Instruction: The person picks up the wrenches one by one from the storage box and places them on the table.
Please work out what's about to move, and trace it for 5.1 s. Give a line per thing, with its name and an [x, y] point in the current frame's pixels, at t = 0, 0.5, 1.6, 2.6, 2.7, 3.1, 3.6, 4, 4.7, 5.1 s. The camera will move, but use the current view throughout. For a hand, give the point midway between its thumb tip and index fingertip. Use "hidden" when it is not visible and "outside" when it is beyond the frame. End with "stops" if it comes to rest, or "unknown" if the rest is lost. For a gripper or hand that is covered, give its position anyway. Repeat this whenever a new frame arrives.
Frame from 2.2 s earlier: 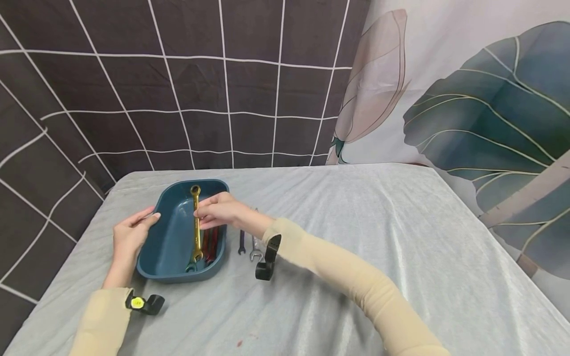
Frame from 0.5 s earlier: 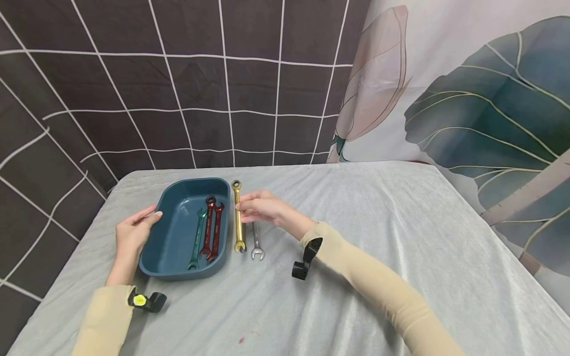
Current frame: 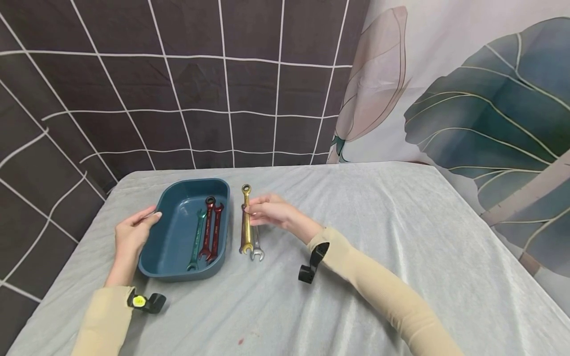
gold wrench: [247, 220] [254, 221] [266, 220] [266, 223] [266, 223] [266, 224] stops
right hand: [248, 211] [256, 212] [268, 212] [268, 217] [268, 217] [268, 218] stops

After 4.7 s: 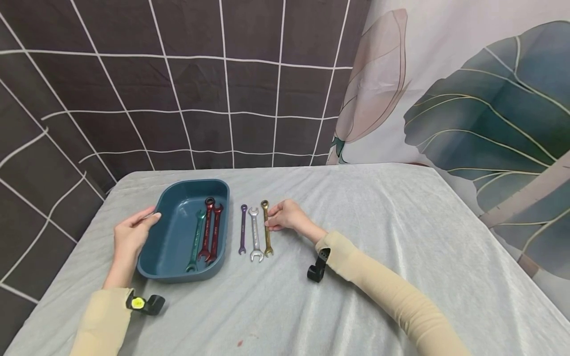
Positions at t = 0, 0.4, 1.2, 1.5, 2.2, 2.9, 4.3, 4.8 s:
right hand: [269, 222] [270, 222] [270, 218] [268, 216] [256, 213] [244, 211] [218, 207] [207, 209]

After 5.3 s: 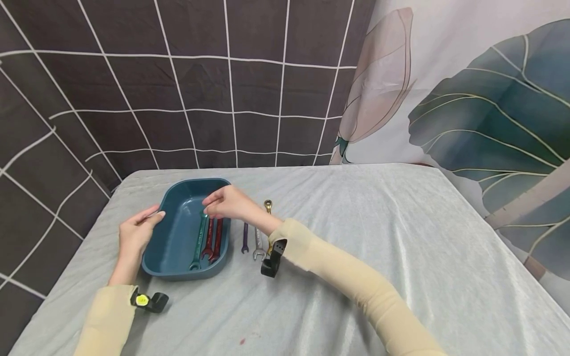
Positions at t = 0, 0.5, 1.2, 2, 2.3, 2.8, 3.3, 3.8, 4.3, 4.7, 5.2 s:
right hand: [206, 210] [203, 211] [198, 215] [195, 218] [196, 219] [197, 222] [201, 225] [204, 224] [199, 227] [197, 225] [200, 230]

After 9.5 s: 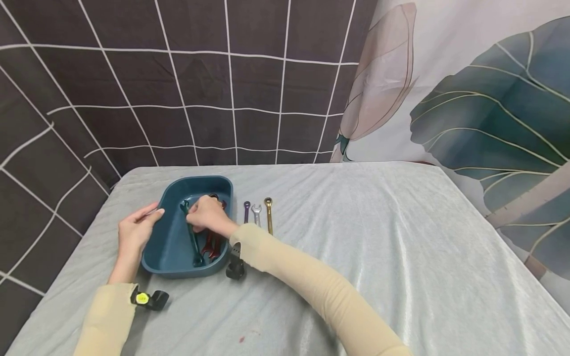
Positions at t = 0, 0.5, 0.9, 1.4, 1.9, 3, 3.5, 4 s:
green wrench: [191, 233] [189, 232] [189, 230] [187, 228] [192, 224] [204, 221] [212, 217] [219, 216]
right hand: [197, 221] [189, 220] [187, 215] [185, 213] [190, 209] [203, 203] [212, 199] [218, 198]

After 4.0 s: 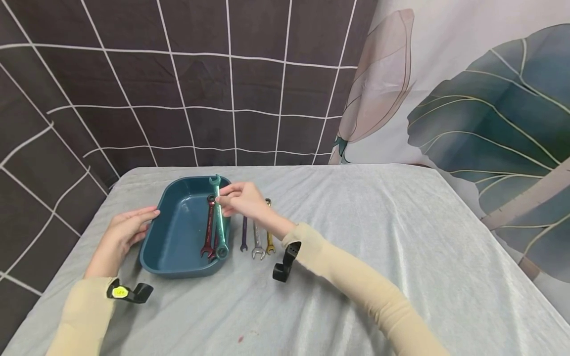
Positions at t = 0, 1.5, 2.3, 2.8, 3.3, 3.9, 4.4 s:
green wrench: [219, 217] [251, 217] [273, 221] [280, 222] stops
right hand: [218, 198] [253, 200] [275, 205] [282, 207] stops

